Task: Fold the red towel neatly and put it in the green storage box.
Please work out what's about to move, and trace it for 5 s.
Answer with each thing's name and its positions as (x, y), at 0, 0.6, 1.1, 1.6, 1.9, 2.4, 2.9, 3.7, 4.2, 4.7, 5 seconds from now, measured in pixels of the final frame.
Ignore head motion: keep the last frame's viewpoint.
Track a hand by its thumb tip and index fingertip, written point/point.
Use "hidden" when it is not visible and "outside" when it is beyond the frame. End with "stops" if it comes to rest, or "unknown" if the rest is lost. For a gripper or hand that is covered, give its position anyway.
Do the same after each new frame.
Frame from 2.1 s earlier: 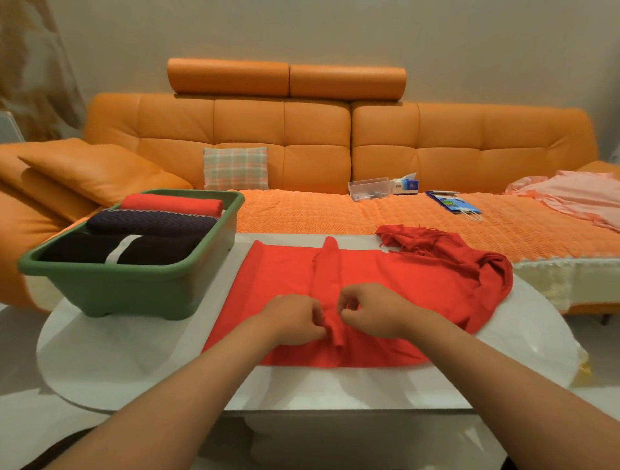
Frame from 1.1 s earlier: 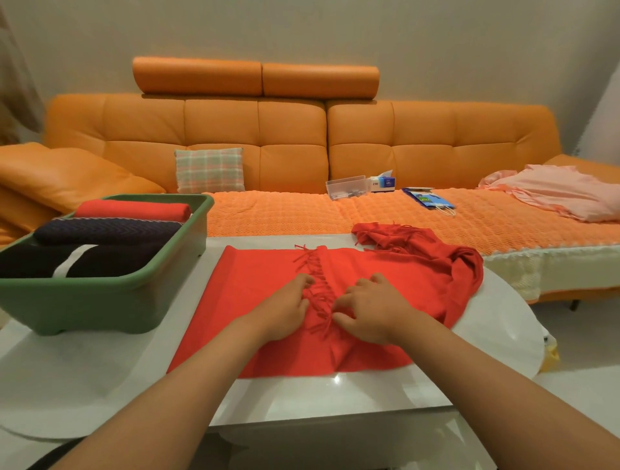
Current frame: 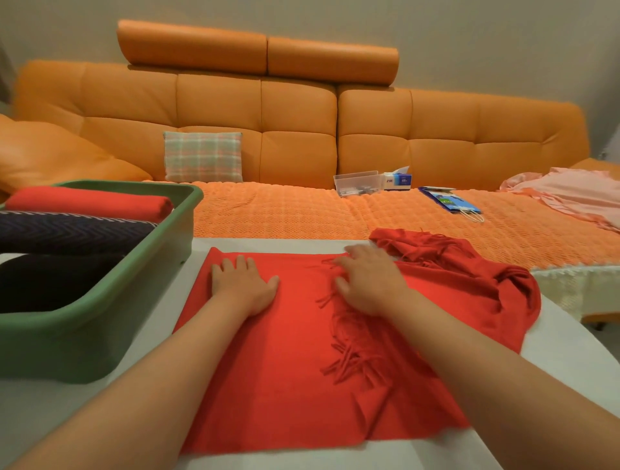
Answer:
red fringed towel: (339, 329) (355, 333) (357, 339) (354, 330) (346, 335) (344, 336) (375, 341) (369, 320) (388, 333) (391, 329) (383, 328)
left hand: (275, 275)/(247, 258) (303, 296)/(314, 293) (297, 374)/(296, 324) (164, 381)/(157, 364) (222, 354)/(227, 339) (482, 386)/(456, 381) (514, 390)/(532, 369) (467, 298)/(477, 303) (429, 274)/(430, 276) (437, 279)/(440, 283) (439, 275)/(434, 275)
right hand: (336, 276)/(336, 261) (384, 338)/(355, 338) (378, 406)/(423, 430) (290, 395)/(308, 341) (282, 375)/(287, 326) (506, 344)/(468, 332) (545, 347)/(538, 351) (521, 294)/(503, 280) (552, 241)/(541, 243) (475, 293)/(462, 296) (483, 258)/(482, 261)

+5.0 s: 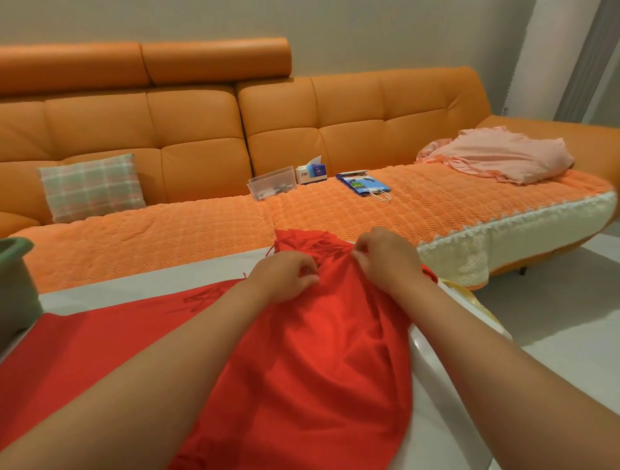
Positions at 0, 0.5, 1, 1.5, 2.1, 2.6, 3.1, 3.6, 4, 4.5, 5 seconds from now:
red fringed towel: (262, 349) (229, 327) (233, 342) (245, 343) (222, 379) (244, 367) (242, 362) (234, 362) (219, 403) (208, 386) (261, 375)
left hand: (316, 277)/(314, 276) (309, 303)/(306, 282) (356, 325)/(358, 291) (379, 362)/(355, 296) (359, 386)/(363, 355) (257, 293)/(262, 271) (260, 295)/(242, 267) (214, 288)/(215, 269) (27, 432)/(44, 409) outside (83, 326)/(88, 325)
right hand: (354, 249)/(356, 251) (336, 271)/(322, 258) (409, 316)/(404, 320) (474, 338)/(463, 336) (332, 304)/(337, 281) (318, 282)/(315, 282) (324, 293)/(309, 254) (287, 305)/(295, 272) (156, 378)/(171, 330) outside/(108, 401) (161, 345)/(169, 311)

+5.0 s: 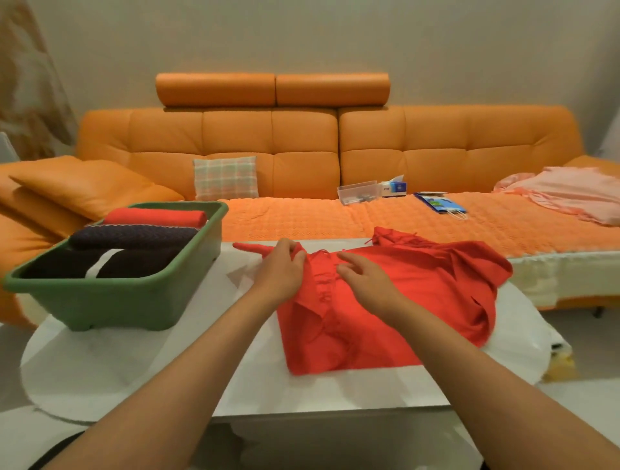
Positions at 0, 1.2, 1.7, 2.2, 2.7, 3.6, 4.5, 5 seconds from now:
red fringed towel: (392, 296) (403, 296) (357, 297) (317, 319) (319, 309) (327, 307) (318, 303) (310, 311)
left hand: (302, 247)/(299, 249) (371, 311)/(355, 293) (297, 325)/(295, 292) (255, 292)/(257, 298) (267, 294)/(270, 271) (293, 271)/(290, 252) (277, 272)/(279, 255) (344, 272)/(347, 270)
right hand: (337, 267)/(335, 253) (415, 322)/(403, 281) (338, 314)/(335, 284) (275, 293)/(285, 276) (317, 273)/(326, 273) (339, 251)/(339, 252) (324, 244)/(322, 246) (390, 265)/(374, 267)

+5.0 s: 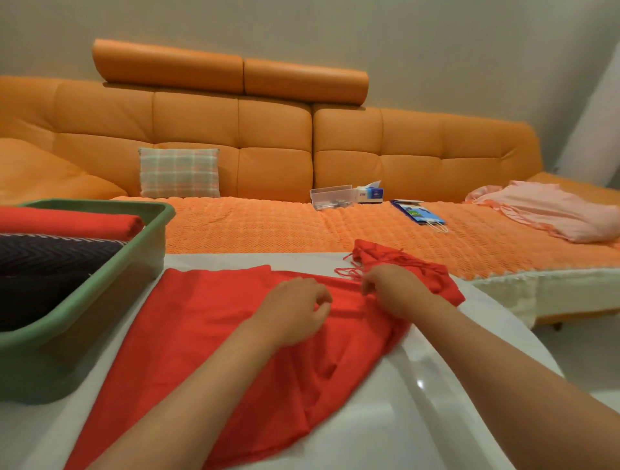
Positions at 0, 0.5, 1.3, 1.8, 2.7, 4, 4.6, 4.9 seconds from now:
red fringed towel: (281, 354) (278, 331) (295, 321) (326, 339) (317, 348) (305, 349) (306, 317) (348, 336)
left hand: (327, 304)/(330, 300) (379, 318)/(384, 322) (395, 301)/(398, 299) (359, 259)/(362, 254) (354, 301)/(345, 279) (310, 404)/(291, 347) (387, 288)/(401, 278) (387, 277)/(396, 279)
right hand: (380, 291)/(361, 293) (442, 301)/(431, 298) (410, 296)/(415, 280) (478, 276)/(473, 278) (386, 299)/(383, 281) (323, 377)/(326, 335) (437, 290)/(463, 259) (469, 272)/(458, 262)

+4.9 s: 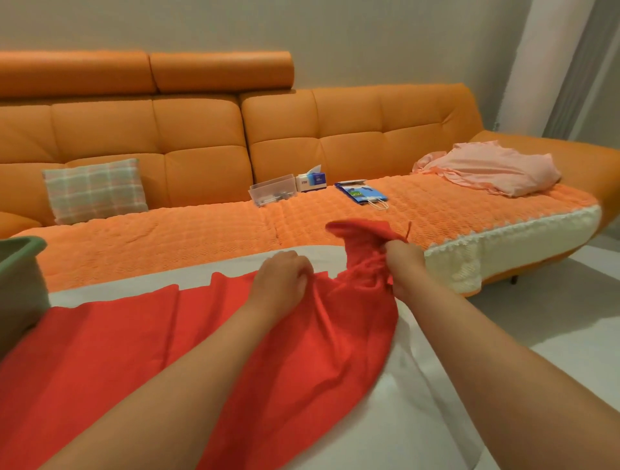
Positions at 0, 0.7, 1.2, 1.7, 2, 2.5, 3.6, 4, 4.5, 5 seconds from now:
red fringed towel: (262, 349) (245, 374) (248, 340) (210, 346) (217, 359) (216, 374) (212, 391) (240, 394) (307, 379) (311, 371)
left hand: (300, 275)/(310, 275) (284, 314)/(289, 295) (286, 227)/(295, 210) (302, 306)/(301, 281) (328, 337)/(332, 314) (356, 395)/(350, 340) outside outside (298, 315)/(300, 330) (253, 419)/(254, 364)
right hand: (382, 255)/(373, 245) (332, 297)/(322, 286) (344, 241)/(358, 219) (363, 302)/(345, 316) (397, 347)/(382, 354) (335, 348)/(326, 330) outside/(83, 425) (96, 419)/(119, 365) (307, 294)/(300, 310) (300, 327)/(297, 299)

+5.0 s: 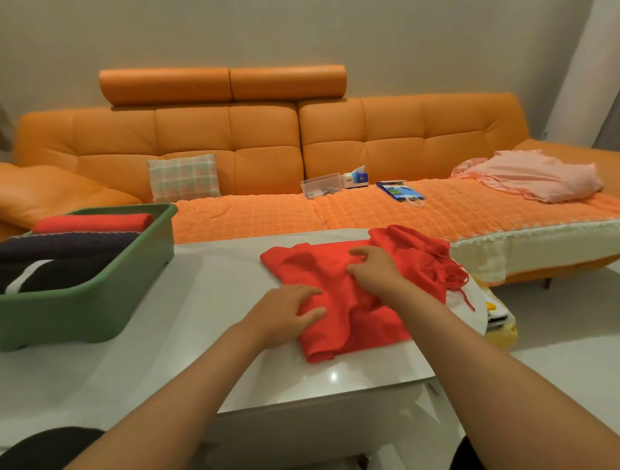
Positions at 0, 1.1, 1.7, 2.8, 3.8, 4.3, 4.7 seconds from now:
red fringed towel: (358, 296) (290, 283) (267, 307) (282, 300) (269, 279) (268, 283) (261, 273)
left hand: (325, 309)/(321, 289) (215, 315)/(215, 303) (191, 293)/(194, 293) (228, 276)/(216, 259) (235, 326)/(241, 292) (169, 366)/(180, 317) (117, 318)/(151, 308)
right hand: (353, 268)/(350, 253) (255, 321)/(236, 318) (216, 281)/(230, 281) (273, 258)/(276, 243) (269, 326)/(265, 327) (250, 322)/(238, 319) (243, 292)/(242, 301)

